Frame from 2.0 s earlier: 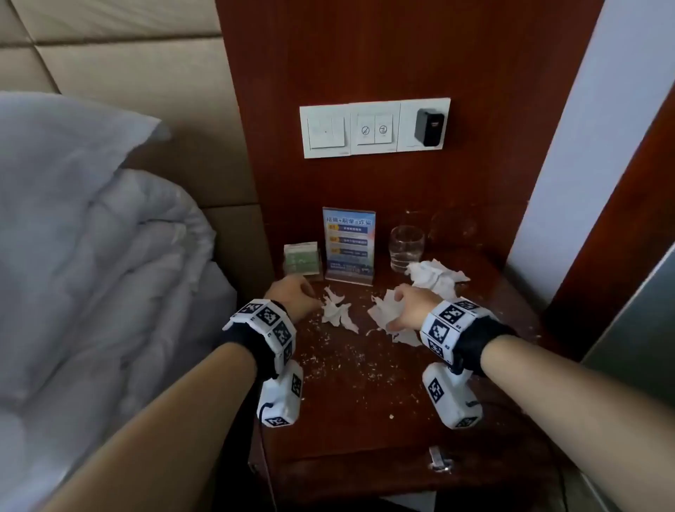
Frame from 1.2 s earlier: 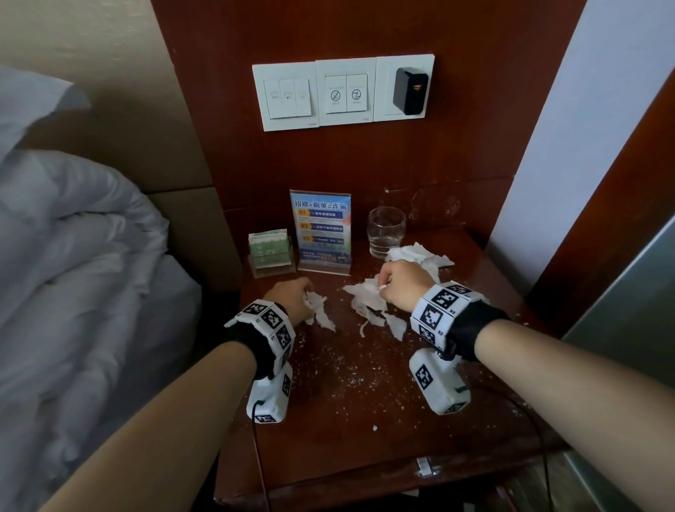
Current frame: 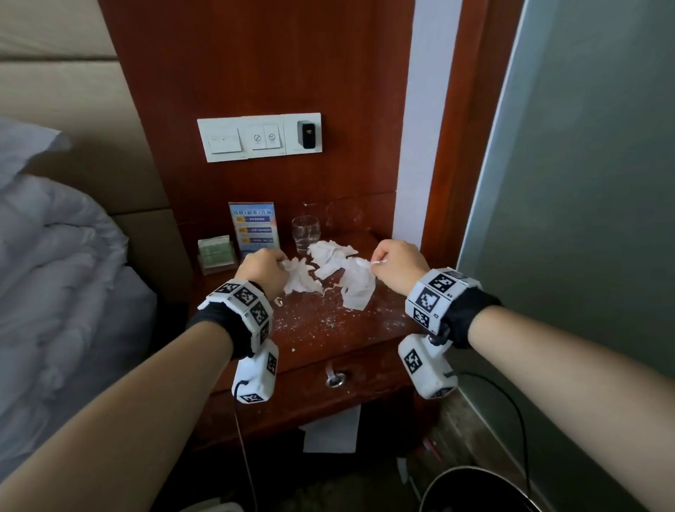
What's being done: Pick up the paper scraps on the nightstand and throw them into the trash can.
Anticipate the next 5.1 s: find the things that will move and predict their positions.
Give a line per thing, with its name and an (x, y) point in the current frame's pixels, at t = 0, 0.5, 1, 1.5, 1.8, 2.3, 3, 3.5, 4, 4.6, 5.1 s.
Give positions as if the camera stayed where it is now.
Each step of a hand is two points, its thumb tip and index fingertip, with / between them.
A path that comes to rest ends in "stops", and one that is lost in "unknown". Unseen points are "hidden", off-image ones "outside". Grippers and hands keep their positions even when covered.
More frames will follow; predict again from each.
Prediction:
ragged white tissue scrap: (299, 277) (435, 350) (498, 468) outside hidden hidden hidden hidden hidden hidden hidden
large torn white tissue: (356, 282) (507, 396) outside outside hidden hidden hidden hidden hidden hidden hidden
small white paper scrap: (311, 288) (311, 288) (311, 288) (311, 288) (311, 288) (311, 288) (311, 288) (315, 288) (301, 284) (302, 244) (352, 291)
crumpled white tissue: (326, 251) (326, 251) (326, 251) (326, 251) (326, 251) (326, 251) (324, 250) (325, 254) (318, 279) (333, 228) (388, 278)
left hand: (277, 265)/(287, 264) (410, 329)/(420, 317) (481, 444)/(489, 433) outside/(488, 488) (456, 418)/(447, 409) (323, 261)/(313, 270) (294, 277)/(295, 279) (315, 285)/(306, 271) (292, 279)/(294, 280) (296, 236)/(300, 240) (346, 283)/(350, 284)
right hand: (377, 262)/(369, 265) (538, 360)/(526, 365) (575, 484)/(566, 481) outside (501, 420)/(514, 426) (371, 255)/(378, 262) (329, 259)/(332, 248) (326, 249)/(328, 238) (324, 267)/(319, 265) (339, 214)/(340, 215) (402, 272)/(404, 274)

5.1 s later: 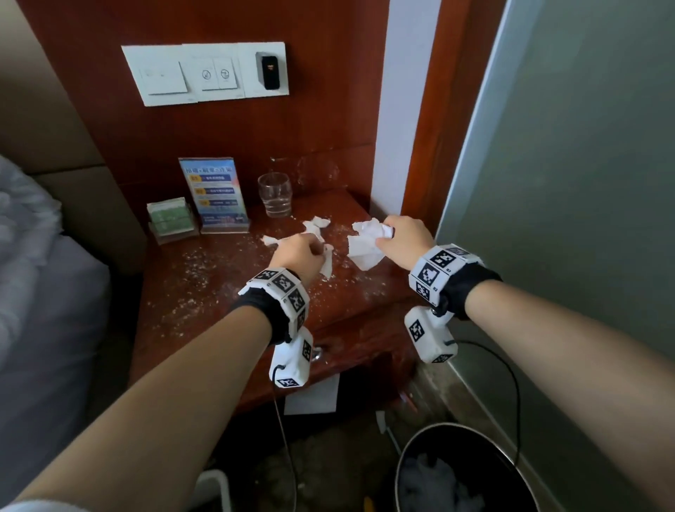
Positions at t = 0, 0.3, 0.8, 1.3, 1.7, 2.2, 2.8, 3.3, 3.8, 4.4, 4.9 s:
small white paper scrap: (327, 262) (390, 335) (463, 473) hidden hidden hidden hidden hidden hidden hidden hidden
crumpled white tissue: (367, 244) (424, 327) (485, 471) hidden hidden hidden hidden hidden hidden hidden hidden
white paper strip: (300, 239) (300, 239) (300, 239) (300, 239) (300, 239) (300, 239) (297, 243) (281, 219) (327, 246) (455, 393) (482, 454)
small twisted paper scrap: (316, 224) (316, 224) (316, 224) (316, 224) (316, 224) (318, 223) (314, 236) (316, 222) (366, 252) (480, 393) (502, 447)
left hand: (321, 253)/(325, 253) (386, 327)/(388, 324) (469, 469)/(465, 461) (433, 362)/(433, 357) (351, 256)/(352, 253) (290, 243)/(285, 231) (281, 244)/(285, 243) (266, 228)/(268, 227) (312, 256)/(312, 254) (428, 392)/(430, 381) (453, 450)/(455, 435)
right hand: (383, 239)/(384, 240) (444, 331)/(454, 336) (511, 479)/(507, 459) (470, 363)/(468, 362) (390, 248)/(385, 252) (319, 233)/(319, 218) (313, 232)/(311, 230) (320, 216)/(320, 214) (371, 250)/(373, 245) (494, 405)/(493, 391) (511, 458)/(508, 448)

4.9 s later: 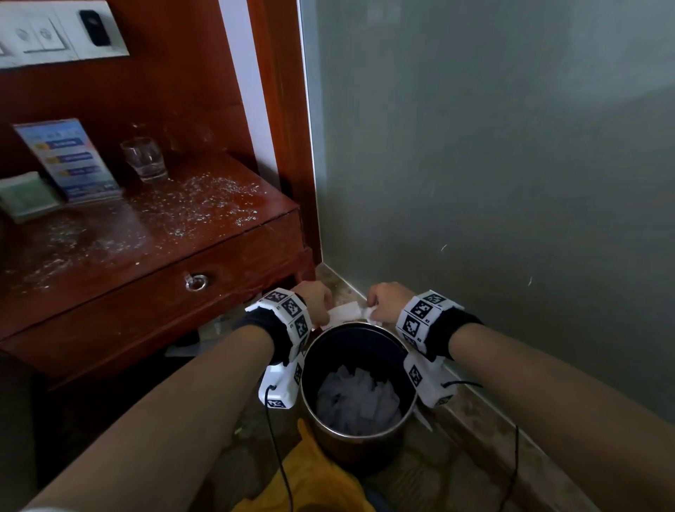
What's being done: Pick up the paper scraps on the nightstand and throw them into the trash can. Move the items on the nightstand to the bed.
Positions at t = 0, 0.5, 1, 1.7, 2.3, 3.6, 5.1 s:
white paper strip: (344, 314) (347, 395) hidden hidden hidden hidden hidden
blue acrylic sign stand: (70, 162) (70, 162) (70, 162) (70, 162) (70, 162) (69, 166) outside
clear holder with green cards: (27, 196) (27, 196) (27, 196) (27, 196) (25, 193) (47, 206) outside
left hand: (321, 318)/(326, 311) (327, 336)/(321, 328) (280, 290)/(274, 289) (73, 206)/(76, 210) (24, 198)/(6, 194) (41, 211)/(8, 201) outside
right hand: (369, 314)/(371, 311) (369, 312)/(369, 318) (325, 281)/(327, 287) (152, 191)/(162, 196) (78, 147)/(93, 125) (72, 141)/(77, 143) outside

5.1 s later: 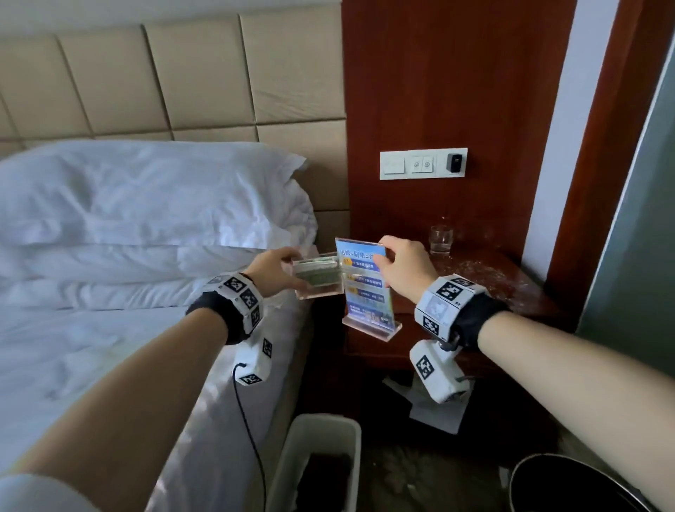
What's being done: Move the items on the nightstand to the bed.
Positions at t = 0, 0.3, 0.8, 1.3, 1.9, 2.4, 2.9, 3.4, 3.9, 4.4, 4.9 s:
blue acrylic sign stand: (366, 288) (278, 287) (178, 288) (143, 294) (139, 299) (132, 293) stops
clear holder with green cards: (317, 274) (215, 289) (120, 339) (112, 356) (99, 358) stops
left hand: (310, 289)/(303, 263) (207, 304)/(203, 273) (102, 356)/(109, 325) (76, 369)/(100, 342) (73, 323)/(90, 313) (193, 274)/(205, 274) (385, 279)/(386, 279) (393, 268)/(393, 266) (390, 261)/(380, 250) (392, 262)/(378, 253) (385, 257)/(374, 248)
right hand: (376, 254)/(376, 259) (288, 250)/(293, 256) (190, 259)/(194, 265) (154, 266)/(159, 270) (152, 267)/(171, 254) (256, 268)/(261, 275) (447, 278)/(446, 287) (455, 261)/(454, 263) (439, 246)/(443, 234) (437, 244)/(442, 238) (436, 242)/(442, 240)

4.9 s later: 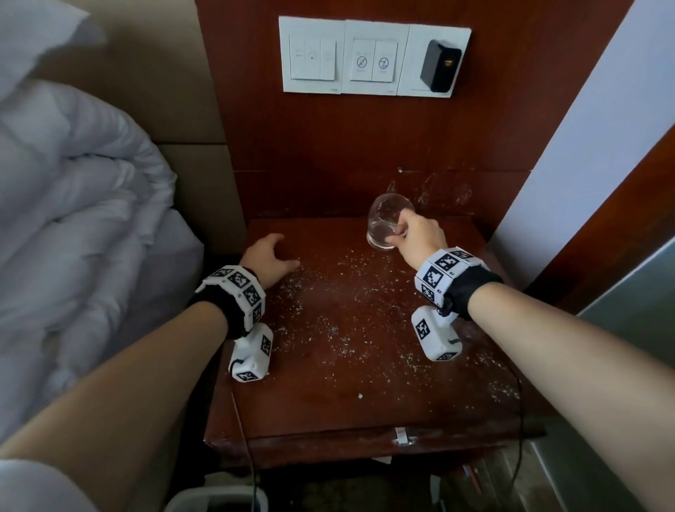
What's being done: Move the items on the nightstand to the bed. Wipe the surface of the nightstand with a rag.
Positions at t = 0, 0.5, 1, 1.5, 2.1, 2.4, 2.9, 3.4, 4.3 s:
clear drinking glass: (387, 221) (340, 258) outside hidden hidden hidden hidden hidden hidden
left hand: (300, 260)/(282, 233) (346, 295)/(334, 236) outside unknown
right hand: (390, 235)/(399, 233) (358, 282)/(369, 277) outside/(242, 500) unknown

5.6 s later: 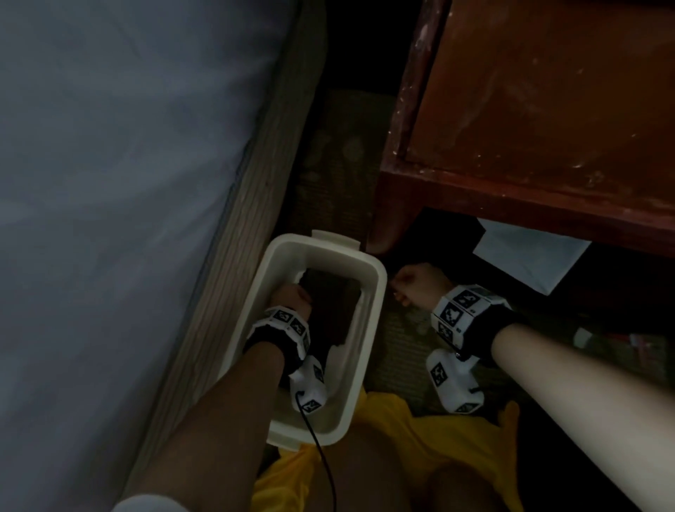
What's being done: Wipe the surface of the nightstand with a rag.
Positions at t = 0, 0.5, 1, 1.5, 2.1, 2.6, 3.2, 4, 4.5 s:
brown rag: (327, 306) (336, 304) (388, 423) hidden hidden outside (637, 94) (583, 40) (608, 45)
left hand: (303, 303)/(306, 303) (319, 293)/(325, 286) (329, 262)/(305, 269) unknown
right hand: (390, 278)/(390, 289) (392, 263)/(392, 269) (434, 261)/(400, 228) unknown

